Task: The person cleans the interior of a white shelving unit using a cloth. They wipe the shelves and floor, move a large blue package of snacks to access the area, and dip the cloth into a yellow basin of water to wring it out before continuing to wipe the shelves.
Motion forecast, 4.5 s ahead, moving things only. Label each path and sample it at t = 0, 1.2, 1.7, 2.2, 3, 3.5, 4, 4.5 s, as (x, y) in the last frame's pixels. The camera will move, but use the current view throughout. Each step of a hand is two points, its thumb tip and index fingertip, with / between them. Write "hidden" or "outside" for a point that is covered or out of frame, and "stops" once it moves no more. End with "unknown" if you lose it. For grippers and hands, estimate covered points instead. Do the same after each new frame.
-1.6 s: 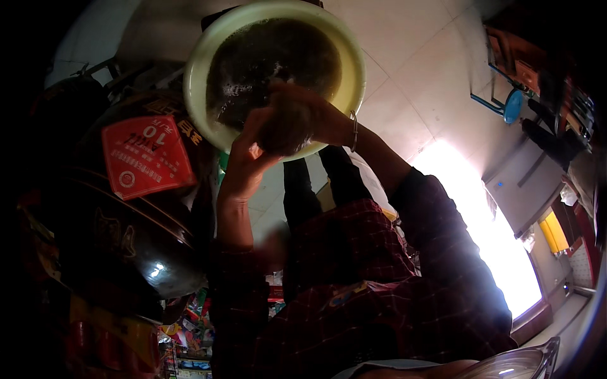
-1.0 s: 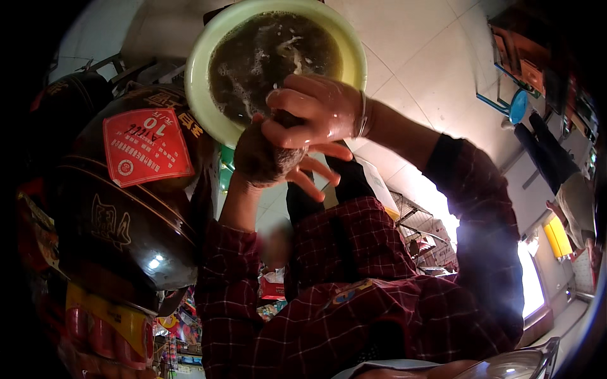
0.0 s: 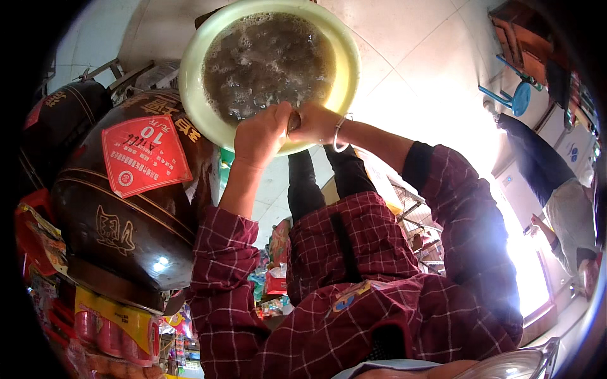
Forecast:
brown cleaning cloth: (293, 120) (285, 176) (272, 281) (273, 297) (267, 302) (260, 291) (255, 270) (255, 267)
left hand: (284, 120)/(282, 114) (307, 198)/(278, 179) (279, 288)/(268, 284) (279, 302)/(276, 292) (270, 309)/(269, 300) (263, 297)/(262, 289) (259, 275)/(257, 269) (255, 269)/(252, 266)
right hand: (291, 136)/(301, 132) (367, 125)/(369, 111) (359, 191)/(356, 184) (308, 208)/(305, 200) (234, 315)/(232, 312) (210, 307)/(210, 302) (213, 286)/(214, 282) (225, 262)/(222, 254)

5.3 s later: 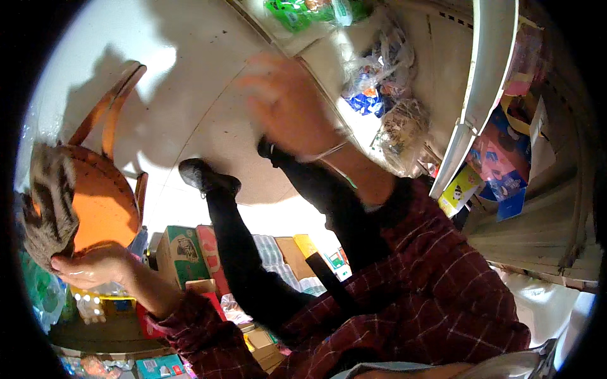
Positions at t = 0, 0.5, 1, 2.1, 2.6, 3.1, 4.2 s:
brown cleaning cloth: (49, 204) (143, 18) hidden (113, 50) (86, 62) (107, 73) (248, 61)
clear bag of green snack packets: (313, 9) (313, 9) (313, 9) (318, 10) (314, 10) (309, 4) (385, 87)
left hand: (54, 249)/(53, 228) (120, 20)/(116, 15) unknown
right hand: (259, 99)/(253, 81) (340, 62)/(348, 45) (349, 45)/(358, 37) (351, 17)/(343, 18) (346, 20)/(335, 20) (333, 22)/(353, 28) (248, 76)/(242, 60)

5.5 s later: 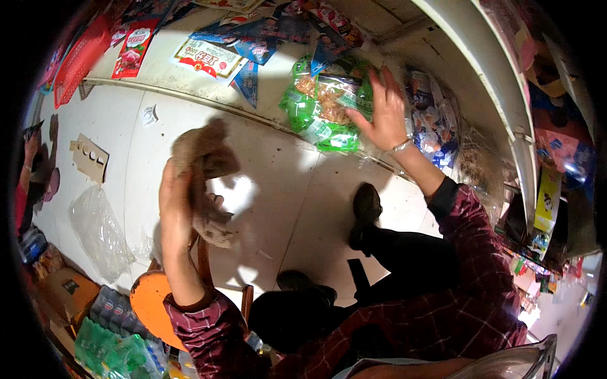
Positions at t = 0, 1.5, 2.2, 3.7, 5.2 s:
brown cleaning cloth: (207, 175) (177, 154) (171, 159) (210, 155) (209, 158)
clear bag of green snack packets: (328, 102) (297, 127) (426, 121) (411, 111) (411, 111)
blue jet-shaped snack package: (327, 47) (327, 47) (327, 47) (261, 50) (232, 51)
left hand: (194, 169)/(199, 150) (149, 159)/(152, 147) (145, 160)/(146, 153) (206, 180)/(201, 176) (212, 177)/(203, 170)
right hand: (352, 115)/(370, 80) (323, 152)/(322, 151) (445, 129)/(459, 127) (246, 32)/(259, 16) (280, 19)/(275, 13)

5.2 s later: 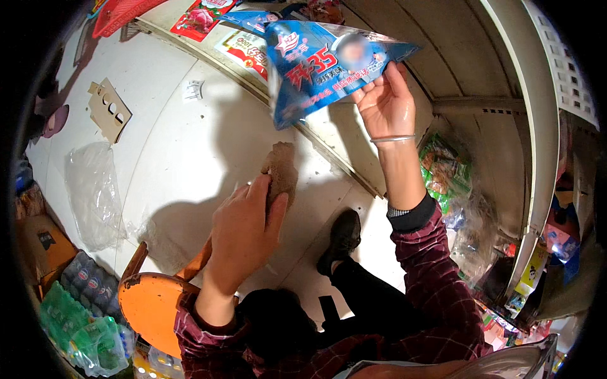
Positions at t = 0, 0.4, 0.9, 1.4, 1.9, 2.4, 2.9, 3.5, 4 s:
brown cleaning cloth: (280, 173) (262, 183) (266, 216) (260, 175) (272, 186) (279, 202) (344, 155) (334, 90) (407, 122)
blue jet-shaped snack package: (322, 66) (320, 92) (311, 125) (321, 37) (336, 36) stops
pink and purple fish snack packet: (324, 11) (324, 11) (324, 11) (324, 11) (324, 11) (324, 11) (324, 11) (319, 46) (287, 55)
pink and purple fish snack packet: hidden hidden hidden hidden (340, 30) (340, 30) (340, 30) (344, 36) (330, 40)
left hand: (280, 195)/(266, 183) (276, 186)/(229, 152) (270, 181)/(262, 169) (219, 169)/(224, 149) (270, 200)/(267, 161) (278, 202)/(265, 171) (277, 206)/(282, 170) (281, 213)/(287, 188) (263, 213)/(269, 189)
right hand: (390, 64)/(389, 56) (392, 89)/(381, 74) (374, 112)/(347, 93) (320, 67)/(314, 66) (275, 204)/(266, 188) (305, 199)/(303, 188) (375, 157)/(374, 133) (325, 77)/(334, 70) (426, 124)/(434, 117)

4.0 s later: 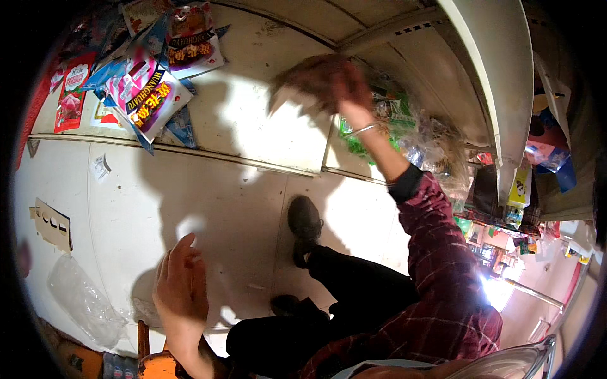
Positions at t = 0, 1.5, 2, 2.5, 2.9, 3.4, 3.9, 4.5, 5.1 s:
brown cleaning cloth: (311, 83) (386, 72) (400, 74) (300, 78) (247, 24) (324, 83) (304, 109) (297, 136) (329, 145)
left hand: (194, 266)/(187, 243) (189, 268)/(185, 249) (189, 263)/(183, 248) (185, 268)/(176, 251) (187, 266)/(177, 248) (186, 268)/(177, 254) (188, 265)/(180, 248) (191, 263)/(180, 249) (188, 269)/(180, 253)
right hand: (333, 76)/(341, 64) (402, 65)/(403, 56) (421, 69)/(422, 62) (300, 112)/(296, 94) (237, 47)/(230, 31) (314, 103)/(314, 86) (298, 134)/(291, 116) (314, 157)/(288, 165) (335, 171)/(319, 174)

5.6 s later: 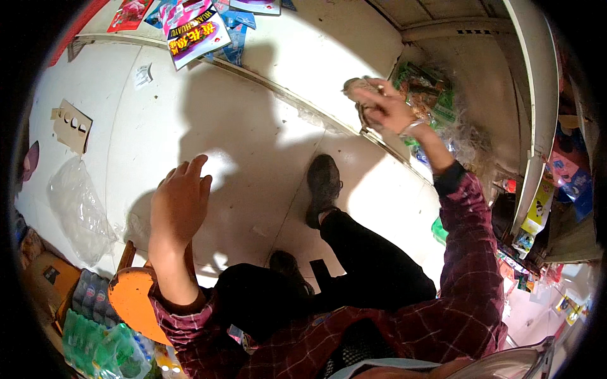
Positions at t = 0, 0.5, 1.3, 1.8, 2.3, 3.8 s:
brown cleaning cloth: (364, 100) (338, 105) (366, 112) (380, 40) outside (398, 7)
pink and purple fish snack packet: (256, 6) (256, 6) (256, 6) (256, 6) (195, 14) (191, 16)
left hand: (206, 177)/(201, 159) (207, 176)/(204, 160) (205, 178)/(202, 166) (202, 184)/(199, 163) (190, 177)/(186, 163) (198, 184)/(193, 165)
right hand: (371, 109)/(355, 95) (360, 121)/(327, 112) (375, 126)/(355, 113) (377, 30)/(384, 23) (322, 1)/outside (406, 17)/(397, 4)

